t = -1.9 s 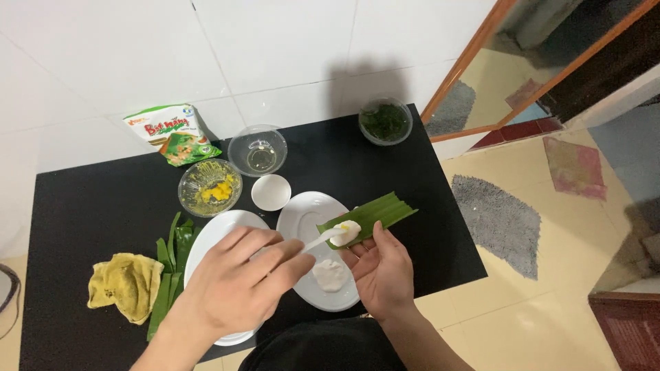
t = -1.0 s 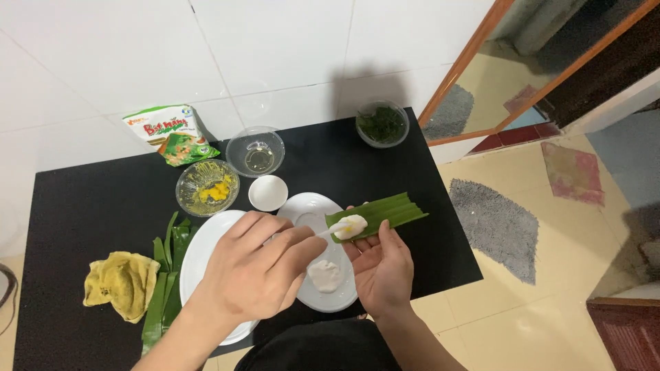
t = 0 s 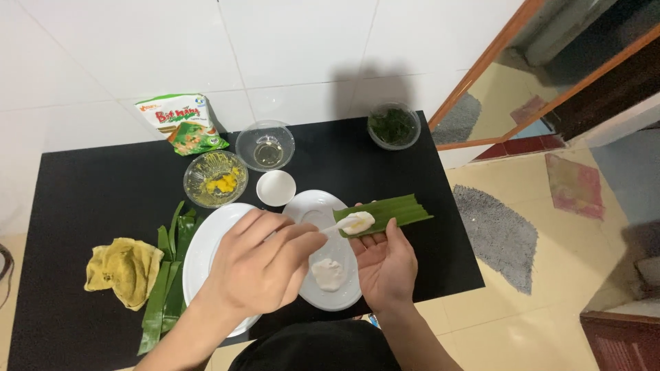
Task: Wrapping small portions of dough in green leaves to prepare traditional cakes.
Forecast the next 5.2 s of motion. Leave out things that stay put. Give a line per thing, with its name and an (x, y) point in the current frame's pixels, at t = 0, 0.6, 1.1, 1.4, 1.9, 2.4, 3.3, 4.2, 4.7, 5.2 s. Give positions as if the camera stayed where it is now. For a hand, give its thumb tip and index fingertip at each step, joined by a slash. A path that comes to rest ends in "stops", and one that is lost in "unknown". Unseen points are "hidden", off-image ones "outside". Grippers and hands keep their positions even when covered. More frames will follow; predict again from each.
white plastic spoon: (338, 226) (221, 163) (205, 192) stops
green leaf wrapper with dough: (382, 216) (335, 186) (336, 187) (333, 204) (362, 234) (369, 238) (369, 225) (362, 236) (357, 238) (354, 238)
left hand: (300, 245)/(324, 237) (189, 164)/(187, 158) (232, 182)/(222, 167) (308, 183)/(322, 161) (357, 223)/(371, 224) (356, 237)/(376, 238) (354, 233)/(354, 231) (347, 235)/(347, 238) (343, 235)/(343, 241) (349, 233)/(347, 232)
right hand: (395, 220)/(372, 210) (368, 181)/(340, 174) (366, 179)/(344, 169) (376, 191)/(336, 186) (399, 201)/(357, 200) (381, 225)/(372, 206) (394, 223)/(381, 207) (369, 235)/(364, 227) (374, 234)/(360, 226) (361, 240)/(360, 231)

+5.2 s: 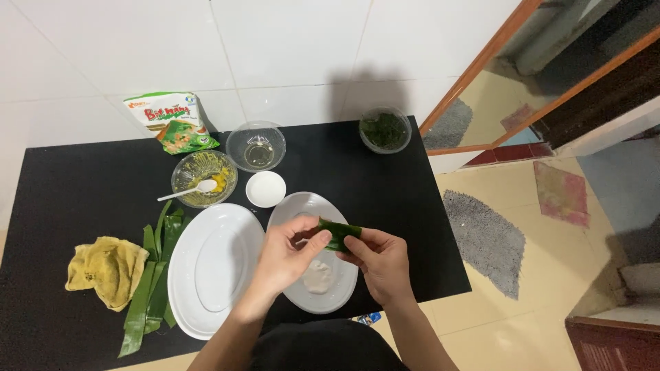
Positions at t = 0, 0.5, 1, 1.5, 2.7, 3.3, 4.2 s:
green leaf wrapper with dough: (338, 235) (320, 240) (308, 252) (321, 240) (317, 261) (317, 257) (294, 275)
thin green leaf tie strip: hidden hidden hidden hidden hidden (388, 113) (401, 89)
left hand: (333, 230)/(331, 229) (315, 241)/(314, 244) (299, 249)/(298, 254) (317, 240)/(317, 243) (312, 265)/(311, 261) (309, 262)/(308, 257) (288, 279)/(288, 275)
right hand: (345, 238)/(345, 229) (317, 248)/(323, 236) (312, 256)/(313, 250) (403, 177)/(406, 168) (380, 135)/(389, 128) (385, 122)/(384, 125) (393, 95)/(398, 101)

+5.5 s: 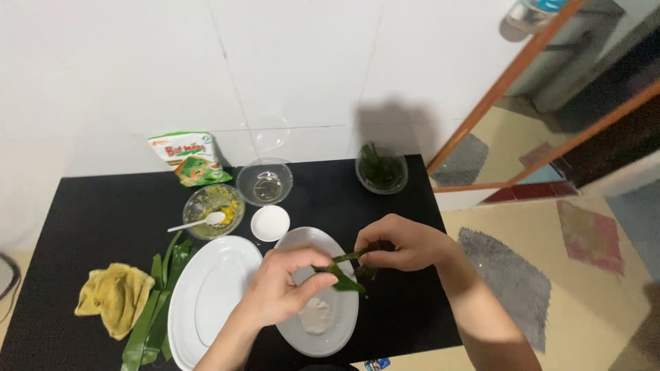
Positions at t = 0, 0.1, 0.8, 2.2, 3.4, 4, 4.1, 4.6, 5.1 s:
green leaf wrapper with dough: (338, 278) (340, 277) (392, 155) (287, 339) (262, 322) hidden hidden hidden hidden
thin green leaf tie strip: (351, 257) (354, 254) (416, 282) (315, 293) (311, 304) (312, 314) (310, 312) (310, 308) (303, 287)
left hand: (336, 278)/(333, 275) (337, 274)/(334, 273) (398, 163)/(399, 157) (308, 301)/(312, 297) (302, 310)/(299, 316) (285, 335)/(296, 316) (268, 333)/(300, 308) (297, 300)/(293, 306) (276, 296)/(280, 300)
right hand: (361, 260)/(363, 265) (367, 260)/(370, 265) (426, 280)/(422, 283) (328, 303)/(346, 286) (327, 311)/(343, 291) (320, 312)/(336, 294) (320, 312)/(335, 295) (323, 299)/(343, 272) (338, 281)/(340, 269)

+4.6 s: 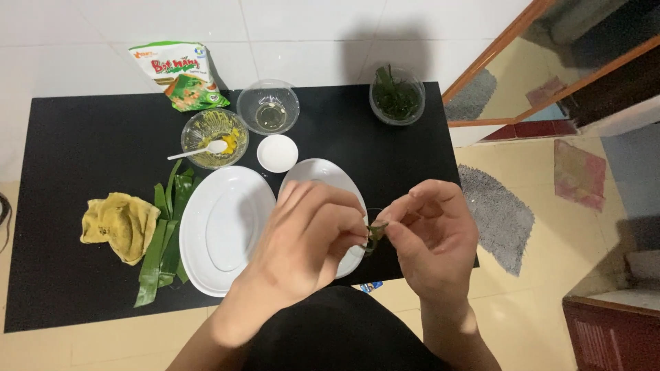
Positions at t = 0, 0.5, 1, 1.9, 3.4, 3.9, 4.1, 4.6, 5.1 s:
green leaf wrapper with dough: hidden hidden hidden hidden (293, 251) (290, 250) (290, 255) (293, 247) (314, 217)
thin green leaf tie strip: (373, 234) (365, 212) (358, 222) (366, 231) (278, 230) (263, 248) (261, 254) (270, 240) (299, 225)
left hand: (361, 225)/(359, 232) (342, 221)/(342, 225) (343, 221)/(342, 226) (361, 254)/(348, 250) (255, 239)/(259, 225) (254, 247)/(255, 235) (258, 248)/(262, 236) (265, 243)/(268, 229) (288, 226)/(301, 198)
right hand: (383, 225)/(408, 197) (399, 207)/(402, 193) (359, 232)/(362, 212) (381, 220)/(376, 241) (291, 256)/(295, 236) (292, 261)/(296, 240) (295, 262)/(298, 244) (291, 253)/(296, 240) (297, 226)/(301, 216)

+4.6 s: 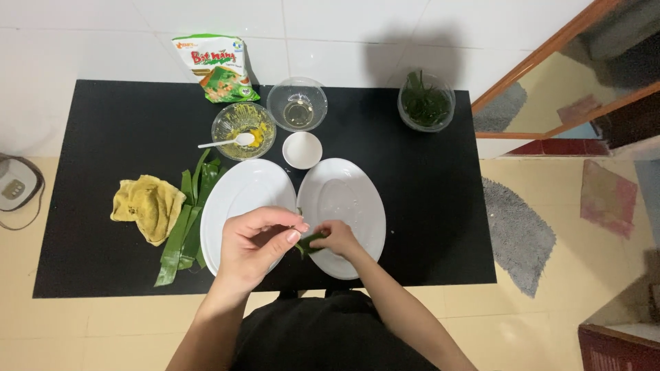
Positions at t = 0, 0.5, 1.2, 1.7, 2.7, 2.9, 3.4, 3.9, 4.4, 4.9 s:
green leaf wrapper with dough: (311, 243) (341, 214) (337, 231) (350, 215) (370, 200) (367, 203) (360, 209) (368, 209) stops
thin green leaf tie strip: (302, 231) (331, 219) (340, 231) (345, 201) (389, 230) (379, 237) (373, 234) (396, 232) (410, 221) (397, 212)
left hand: (298, 234)/(301, 220) (320, 219)/(336, 193) (310, 207)/(349, 196) (333, 221)/(348, 215) (347, 223)/(359, 220) (341, 225)/(368, 232) (366, 226)/(378, 228) (336, 224)/(362, 230) (357, 238)/(365, 244) (368, 231)/(374, 233)
right hand: (309, 249)/(315, 237) (324, 221)/(328, 211) (340, 235)/(346, 212) (347, 225)/(352, 207) (363, 205)/(373, 193) (357, 205)/(369, 195) (349, 214)/(365, 210) (363, 213)/(373, 207) (364, 208)/(368, 205) (356, 215)/(370, 208)

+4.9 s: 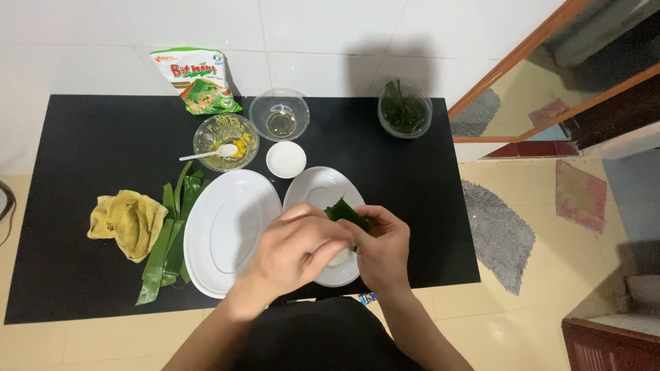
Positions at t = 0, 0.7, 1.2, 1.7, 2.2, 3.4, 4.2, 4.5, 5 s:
green leaf wrapper with dough: (346, 215) (336, 203) (346, 218) (346, 216) (332, 216) (337, 233) (349, 205) (345, 206) (335, 214)
thin green leaf tie strip: (376, 219) (357, 207) (359, 218) (352, 209) (343, 196) (342, 218) (339, 236) (340, 240) (340, 229)
left hand: (347, 239)/(353, 240) (352, 219)/(353, 207) (342, 215)/(353, 213) (336, 198)/(344, 197) (331, 194)/(335, 190) (335, 214)/(335, 211) (328, 221)/(335, 223) (333, 232)/(341, 234) (331, 222)/(337, 225)
right hand: (337, 223)/(350, 215) (339, 221)/(366, 200) (331, 221)/(344, 193) (324, 221)/(334, 198) (336, 214)/(337, 209) (339, 219)/(342, 209) (361, 206)/(363, 208) stops

